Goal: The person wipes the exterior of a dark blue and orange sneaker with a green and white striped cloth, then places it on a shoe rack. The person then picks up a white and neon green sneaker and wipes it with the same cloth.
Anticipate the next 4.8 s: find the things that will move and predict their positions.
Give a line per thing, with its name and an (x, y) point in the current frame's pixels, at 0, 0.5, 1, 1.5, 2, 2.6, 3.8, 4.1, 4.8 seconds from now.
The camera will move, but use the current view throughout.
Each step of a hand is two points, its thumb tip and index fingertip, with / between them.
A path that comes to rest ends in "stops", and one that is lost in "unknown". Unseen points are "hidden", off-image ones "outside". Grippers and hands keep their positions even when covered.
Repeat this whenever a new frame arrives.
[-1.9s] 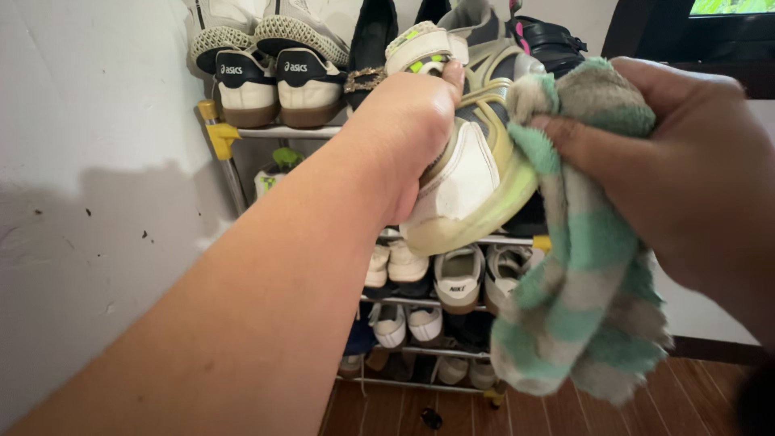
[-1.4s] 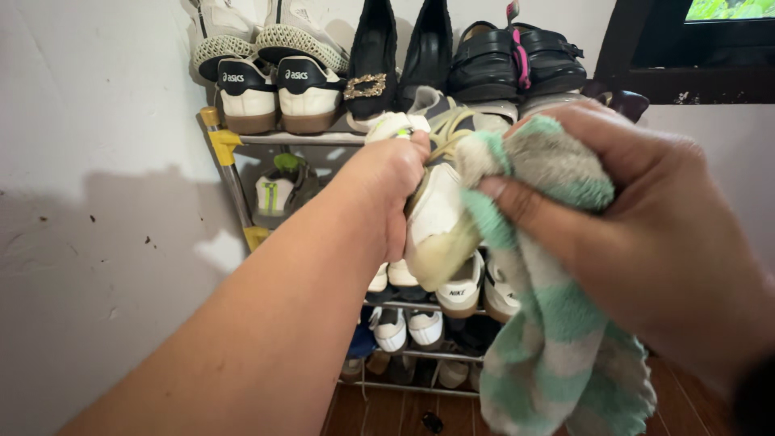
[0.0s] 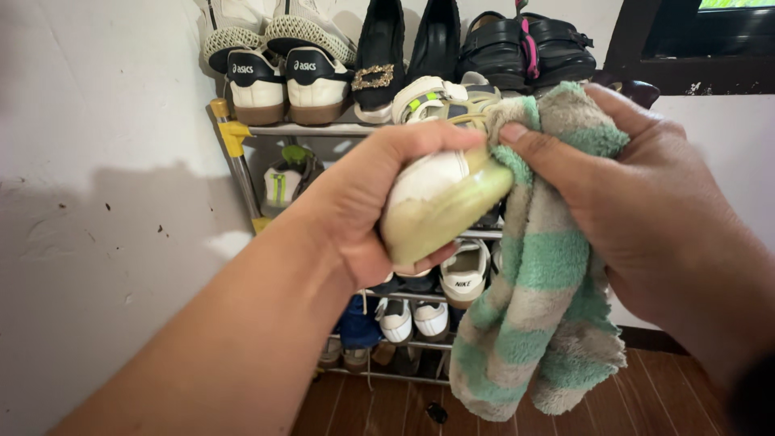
white and neon green sneaker: (448, 179) (492, 146) (470, 135) (446, 102) (507, 128) (535, 93) (443, 88) (405, 106) (446, 131)
green and white striped cloth: (547, 254) (559, 242) (548, 238) (551, 236) (570, 241) (600, 208) (551, 220) (528, 211) (573, 242)
left hand: (466, 131)/(473, 157) (525, 67)/(513, 101) (468, 84)/(477, 101) (484, 97)/(465, 131) (508, 99)/(513, 124) (527, 38)/(523, 56) (540, 63)/(397, 116) (466, 79)/(376, 154) (447, 92)/(360, 135)
right hand: (513, 132)/(506, 126) (568, 100)/(555, 103) (501, 114)/(495, 102) (513, 118)/(511, 108) (570, 100)/(557, 105) (629, 79)/(606, 87) (548, 60)/(537, 56) (513, 74)/(509, 52) (540, 136)/(557, 139)

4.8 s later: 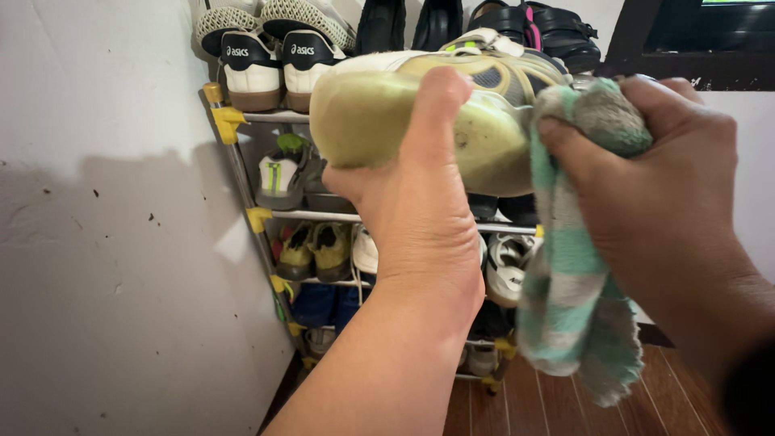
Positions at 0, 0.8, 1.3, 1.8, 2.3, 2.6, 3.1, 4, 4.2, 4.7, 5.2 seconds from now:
white and neon green sneaker: (448, 121) (428, 111) (440, 80) (451, 126) (450, 127) (464, 132) (484, 143) (443, 152) (444, 153) (463, 157) (519, 142)
green and white striped cloth: (575, 236) (560, 239) (601, 217) (590, 258) (574, 256) (595, 279) (613, 286) (552, 265) (598, 259) (598, 288) (572, 302)
left hand: (451, 79)/(359, 125) (417, 82)/(333, 120) (427, 49)/(332, 89) (442, 99)/(351, 133) (445, 97)/(353, 128) (417, 100)/(350, 144) (387, 128)/(381, 159) (431, 128)/(362, 174) (428, 128)/(355, 172) (398, 132)/(364, 186) (590, 214)/(445, 94)
right hand: (545, 128)/(561, 131) (537, 140)/(562, 129) (663, 87)/(658, 92) (595, 138)/(598, 143) (562, 141)/(562, 134) (631, 131)/(609, 156) (653, 131)/(615, 155) (527, 162)/(543, 159) (570, 160)/(583, 148) (629, 144)/(610, 170) (597, 96)/(546, 142)

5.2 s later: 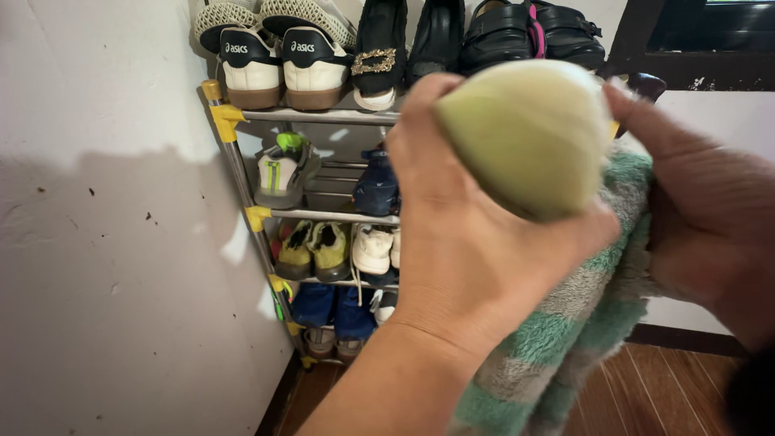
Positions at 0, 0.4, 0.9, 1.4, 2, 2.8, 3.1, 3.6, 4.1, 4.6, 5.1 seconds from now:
white and neon green sneaker: (527, 139) (594, 176) (568, 203) (434, 125) (370, 85) (361, 74) (392, 91) (406, 103) (399, 84) (414, 105) (408, 90)
green and white striped cloth: (575, 303) (575, 369) (555, 348) (623, 261) (541, 266) (543, 262) (598, 267) (582, 277) (591, 272) (604, 287) (605, 268)
left hand: (598, 214)/(451, 89) (692, 218)/(575, 109) (482, 121)/(507, 161) (467, 108)/(437, 115) (477, 106)/(368, 116) (454, 96)/(360, 108) (409, 92)/(399, 106) (395, 96)/(400, 105) (445, 91)/(376, 100) (416, 99)/(407, 111) (482, 116)/(383, 105)
right hand: (605, 93)/(551, 139) (627, 126)/(551, 155) (582, 159)/(535, 208) (633, 128)/(611, 157) (519, 145)/(515, 145) (520, 136)/(519, 138) (598, 133)/(583, 139) (608, 126)/(595, 139) (603, 128)/(589, 139) (612, 130)/(586, 145) (554, 130)/(546, 135)

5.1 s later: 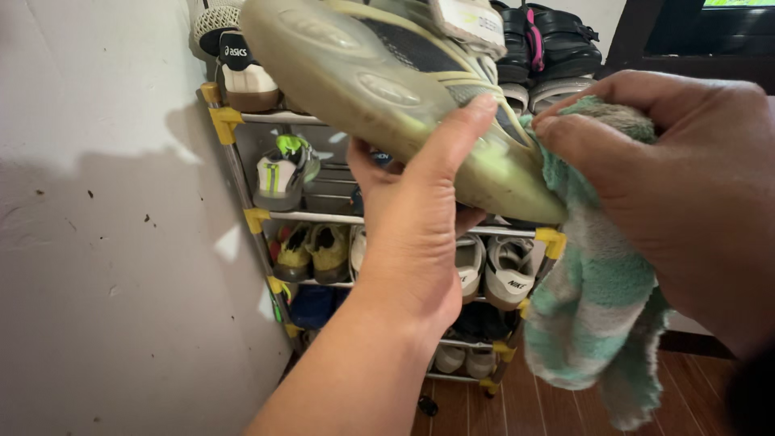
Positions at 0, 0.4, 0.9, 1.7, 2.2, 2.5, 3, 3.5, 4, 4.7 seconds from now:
white and neon green sneaker: (406, 94) (434, 98) (498, 120) (402, 99) (398, 108) (467, 124) (445, 140) (397, 135) (384, 123) (480, 134)
green and white striped cloth: (599, 266) (609, 286) (593, 312) (613, 262) (598, 259) (571, 303) (590, 291) (590, 259) (581, 255) (578, 312)
left hand: (478, 119)/(381, 110) (446, 81)/(447, 87) (418, 109)/(466, 120) (452, 113)/(368, 127) (421, 112)/(372, 129) (384, 115)/(443, 128) (376, 132)/(411, 161) (417, 131)/(378, 163) (433, 132)/(355, 157) (392, 128)/(450, 151)
right hand: (547, 133)/(540, 138) (597, 130)/(584, 143) (586, 130)/(548, 156) (566, 136)/(563, 150) (573, 135)/(569, 141) (584, 114)/(546, 135) (582, 145)/(547, 168) (551, 141)/(551, 156) (533, 151)/(535, 155) (580, 129)/(539, 150)

